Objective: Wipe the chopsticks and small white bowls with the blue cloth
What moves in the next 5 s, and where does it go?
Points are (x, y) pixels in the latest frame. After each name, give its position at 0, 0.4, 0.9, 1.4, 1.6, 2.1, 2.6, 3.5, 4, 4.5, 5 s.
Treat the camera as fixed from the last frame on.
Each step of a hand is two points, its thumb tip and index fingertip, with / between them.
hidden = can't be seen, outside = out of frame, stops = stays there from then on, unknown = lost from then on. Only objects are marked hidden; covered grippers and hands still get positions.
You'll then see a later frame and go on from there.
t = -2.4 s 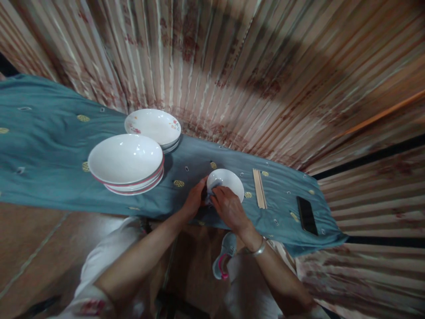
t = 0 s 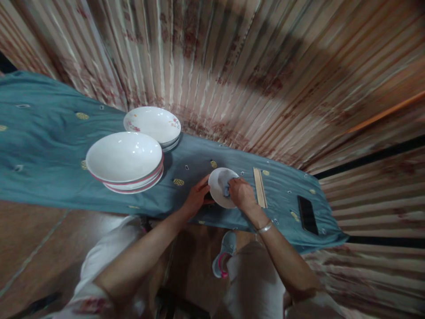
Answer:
blue cloth: (225, 183) (223, 193) (214, 187) (222, 188) (248, 184) (264, 186) (255, 183) (221, 171) (238, 172) (238, 171) (233, 170)
left hand: (212, 186)/(213, 175) (212, 186)/(213, 176) (213, 185)/(213, 175) (211, 184)/(208, 173) (220, 192)/(220, 175) (229, 206)/(235, 207) (228, 182)/(225, 179) (218, 184)/(217, 184) (218, 183)/(216, 184) stops
right hand: (231, 187)/(229, 188) (224, 198)/(220, 199) (215, 183)/(211, 184) (231, 188)/(230, 188) (257, 184)/(254, 188) (271, 191)/(269, 188) (260, 188)/(257, 183) (219, 187)/(220, 169) (244, 175)/(237, 166) (242, 175)/(237, 165) (230, 184)/(235, 165)

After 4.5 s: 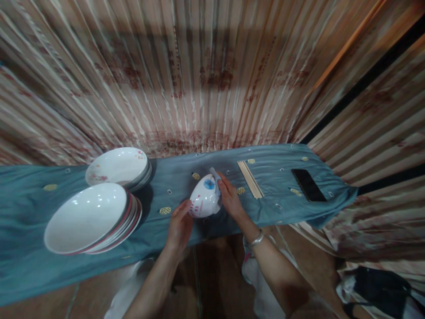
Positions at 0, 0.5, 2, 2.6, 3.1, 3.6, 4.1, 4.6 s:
small white bowl with blue flower: (205, 197) (201, 200) (205, 199) (207, 196) (197, 201) (199, 199) (200, 197) (204, 195)
blue cloth: (216, 177) (204, 182) hidden (221, 180) (204, 182) (210, 179) (218, 185) (211, 186)
right hand: (219, 181)/(214, 172) (207, 197)/(204, 176) unknown

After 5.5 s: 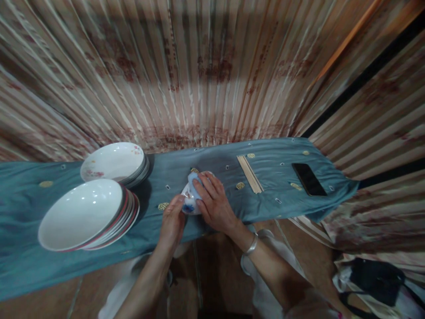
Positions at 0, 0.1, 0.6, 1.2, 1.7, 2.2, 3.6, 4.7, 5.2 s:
small white bowl with blue flower: (195, 195) (194, 195) (197, 193) (190, 192) (186, 193) (184, 192) (193, 191) stops
blue cloth: (194, 183) (196, 183) (210, 178) (209, 186) (205, 193) (195, 202) (212, 187) (201, 190) (207, 184)
left hand: (188, 196)/(188, 193) (189, 196)/(189, 193) (185, 195)/(186, 194) (175, 192)/(178, 188) (171, 190)/(178, 183) (171, 191)/(176, 182) (182, 190)/(182, 188) stops
right hand: (199, 201)/(194, 180) (200, 199)/(195, 178) (213, 182)/(208, 169) (211, 182)/(205, 174) (202, 198)/(207, 181) (190, 218)/(199, 194) (214, 185)/(211, 175) (205, 202)/(199, 187) (209, 194)/(205, 182)

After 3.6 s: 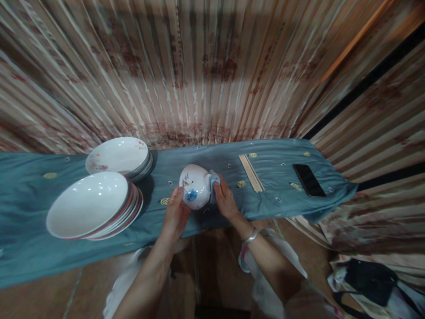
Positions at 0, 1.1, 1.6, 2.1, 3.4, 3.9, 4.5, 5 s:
small white bowl with blue flower: (196, 187) (190, 186) (193, 186) (194, 186) (199, 187) (192, 190) (186, 187) (188, 188)
blue cloth: (214, 183) (204, 186) (210, 180) (213, 192) (215, 182) (210, 185) (190, 192) (193, 197)
left hand: (186, 185)/(185, 183) (180, 185)/(181, 182) (182, 185)/(182, 182) (183, 185)/(183, 183) (187, 186)/(187, 184) (176, 186)/(181, 179) (174, 190)/(180, 179) (173, 188)/(178, 178)
right hand: (216, 182)/(213, 172) (207, 198)/(202, 183) (211, 190)/(208, 179) (215, 193)/(208, 181) (217, 170)/(208, 169) (209, 185)/(209, 176) (187, 205)/(183, 188) (196, 209)/(184, 197)

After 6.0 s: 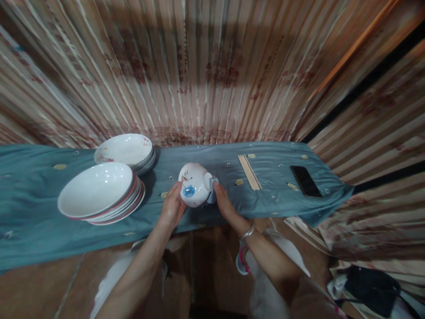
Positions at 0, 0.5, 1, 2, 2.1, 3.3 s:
small white bowl with blue flower: (195, 184) (199, 186) (202, 189) (196, 193) (199, 191) hidden
blue cloth: (213, 188) (215, 193) (212, 176) (194, 179) (204, 179) (185, 185)
left hand: (182, 180)/(185, 178) (191, 183)/(193, 182) (193, 190)/(195, 187) (194, 188)/(198, 188) (196, 188)/(202, 190) unknown
right hand: (215, 183)/(208, 177) (214, 173)/(207, 173) (212, 164)/(202, 162) (199, 182)/(191, 170) (205, 174)/(197, 165) (186, 192)/(180, 176)

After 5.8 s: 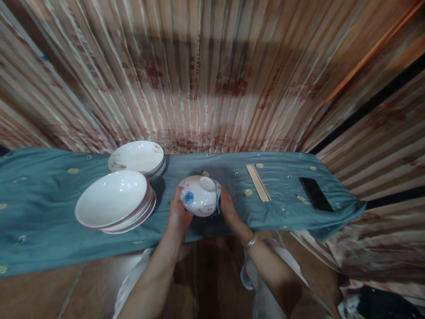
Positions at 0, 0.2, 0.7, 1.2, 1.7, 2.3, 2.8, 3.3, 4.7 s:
small white bowl with blue flower: (199, 195) (197, 193) (201, 188) (210, 192) (212, 199) (205, 202) (195, 198) (188, 195) (228, 191)
blue cloth: (218, 196) (215, 192) (201, 196) (204, 197) (216, 183) (220, 191) (215, 196) (200, 207) (246, 189)
left hand: (182, 185)/(189, 183) (179, 186)/(187, 180) (188, 186)/(198, 184) (195, 194)/(202, 193) (206, 195)/(210, 208) (187, 189)/(197, 190) (172, 190)/(183, 181) (169, 190)/(180, 181) (221, 200)/(211, 187)
right hand: (218, 186)/(211, 181) (214, 200)/(217, 184) (204, 213)/(197, 198) (203, 212)/(199, 190) (216, 186)/(211, 174) (218, 183)/(210, 184) (217, 195)/(213, 184) (197, 221)/(203, 197) (242, 186)/(238, 188)

